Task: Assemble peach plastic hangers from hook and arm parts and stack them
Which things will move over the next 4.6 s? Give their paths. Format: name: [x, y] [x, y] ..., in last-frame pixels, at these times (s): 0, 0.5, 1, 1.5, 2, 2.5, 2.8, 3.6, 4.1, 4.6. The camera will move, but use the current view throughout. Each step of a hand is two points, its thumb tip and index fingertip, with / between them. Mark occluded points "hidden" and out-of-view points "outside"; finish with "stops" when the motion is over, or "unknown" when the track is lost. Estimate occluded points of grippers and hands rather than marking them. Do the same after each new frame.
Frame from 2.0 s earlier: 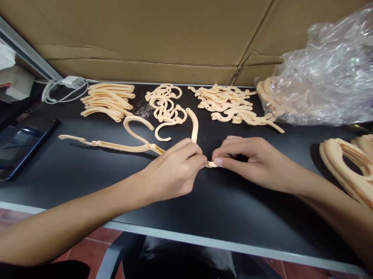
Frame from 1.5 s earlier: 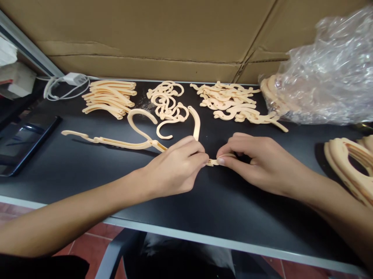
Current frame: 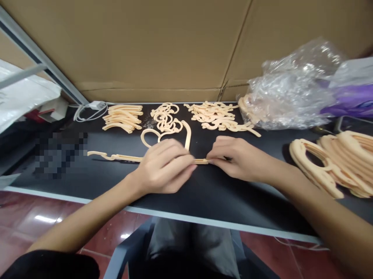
peach folding plastic hanger: [147, 151] [162, 147] [176, 159] [177, 161] [185, 153] [183, 154] [183, 154] [190, 154] [186, 161] [175, 134]
peach notched hanger end piece: hidden hidden [239, 181] [239, 185] [246, 177] [259, 185] [259, 185] [269, 183] [258, 181] [283, 168]
left hand: [188, 167]/[191, 165] [112, 170]/[111, 162] [118, 186]/[117, 178] [122, 189]/[119, 183] [136, 174]/[133, 168] [105, 199]/[95, 176] [108, 200]/[100, 179] [171, 171]/[172, 159] [176, 168]/[177, 169] [169, 152]/[169, 149]
right hand: [211, 159]/[210, 168] [213, 154]/[210, 158] [246, 191]/[243, 185] [247, 195]/[245, 192] [251, 185]/[252, 182] [273, 222]/[286, 200] [270, 231]/[286, 205] [236, 186]/[232, 181] [238, 195]/[232, 189] [244, 187]/[242, 189]

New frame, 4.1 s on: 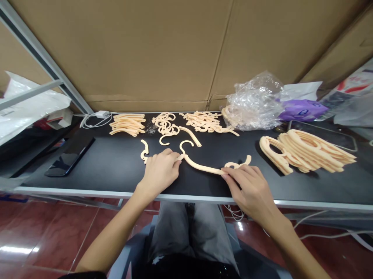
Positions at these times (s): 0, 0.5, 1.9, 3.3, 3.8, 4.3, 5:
peach folding plastic hanger: [185, 156] [177, 132] [174, 120] [163, 140] [160, 151] [158, 156] [162, 151]
peach notched hanger end piece: [239, 164] [248, 147] [207, 131] [216, 155] [207, 154] stops
left hand: [177, 161]/[178, 162] [174, 142]/[174, 141] [168, 125]/[168, 124] [159, 145]/[158, 144] [197, 157]/[194, 157] [196, 159]/[193, 163] [195, 155]/[195, 159]
right hand: [225, 176]/[221, 172] [228, 166]/[227, 169] [198, 133]/[198, 135] [205, 151]/[206, 155] [206, 153]/[206, 159] stops

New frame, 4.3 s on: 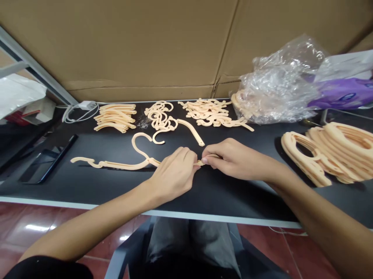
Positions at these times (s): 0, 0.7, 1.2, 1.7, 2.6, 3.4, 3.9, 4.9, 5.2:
peach folding plastic hanger: [149, 160] [153, 154] [154, 152] [153, 157] [152, 160] [149, 160] [149, 159] [152, 156] [152, 154]
peach notched hanger end piece: [213, 157] [214, 153] [214, 154] [211, 154] [212, 154] [227, 136] [218, 153] [209, 161] [212, 157]
right hand: [204, 159]/[211, 168] [206, 156]/[210, 164] [207, 155]/[210, 163] [210, 155]/[208, 162] [210, 156]/[208, 163] [215, 140]/[219, 136] [206, 157]/[210, 167] [209, 160]/[210, 168] [214, 165]/[214, 173]

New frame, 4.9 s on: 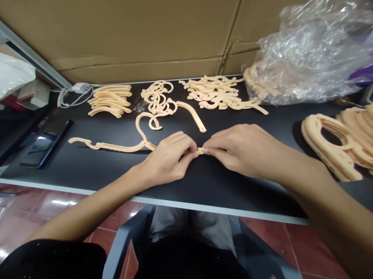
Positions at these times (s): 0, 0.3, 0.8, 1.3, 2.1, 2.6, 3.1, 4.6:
peach folding plastic hanger: [145, 143] [145, 141] [143, 145] [147, 114] [135, 92] [131, 94] [152, 105] [171, 106]
peach notched hanger end piece: [210, 149] [213, 145] [220, 137] [227, 128] [228, 119] [228, 99] [197, 103] [219, 112]
left hand: [196, 153]/[193, 156] [192, 153]/[194, 153] [194, 150]/[198, 146] [151, 163]/[152, 158] [144, 99]/[143, 95] [134, 96]/[135, 93] [155, 107]/[156, 106] [132, 101]/[114, 84]
right hand: [209, 148]/[210, 157] [215, 153]/[214, 162] [204, 147]/[204, 152] [211, 131]/[208, 137] [214, 122]/[210, 118] [206, 117]/[200, 127] [198, 121]/[191, 114] [215, 117]/[209, 109]

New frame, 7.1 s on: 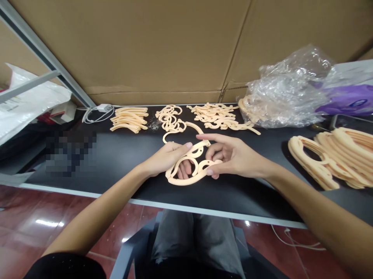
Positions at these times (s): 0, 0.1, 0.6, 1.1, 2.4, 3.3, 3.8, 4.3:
peach folding plastic hanger: [186, 167] [188, 169] [188, 170] [188, 171] [186, 172] [282, 163] [325, 159] [311, 153]
left hand: [199, 143]/[192, 170] [199, 145]/[190, 171] [205, 170]/[196, 170] [201, 172]/[195, 168] [201, 178]/[194, 171] [195, 136]/[195, 149] [198, 141]/[195, 151] [199, 149]/[196, 153]
right hand: [207, 175]/[193, 139] [206, 180]/[192, 144] [202, 182]/[190, 150] [201, 179]/[191, 149] [200, 181]/[189, 152] unknown

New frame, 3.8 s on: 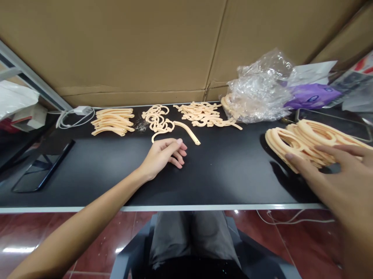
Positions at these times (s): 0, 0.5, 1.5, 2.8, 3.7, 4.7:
peach folding plastic hanger: [294, 147] [286, 143] stops
peach hanger hook piece: [157, 135] [157, 135] [173, 139] [170, 147] [185, 142] [183, 121]
peach curved hanger arm piece: [189, 130] [189, 130] [199, 140] [195, 135] [214, 140] [207, 143]
left hand: [187, 140]/[185, 151] [189, 148]/[186, 153] [163, 147]/[172, 149] [180, 159]/[167, 165] [180, 148]/[181, 150] [188, 140]/[187, 139]
right hand: [292, 154]/[315, 144] [242, 141]/[245, 139] [199, 139]/[195, 139] [197, 137]/[190, 137] [198, 127]/[196, 130] [194, 143]/[201, 153]

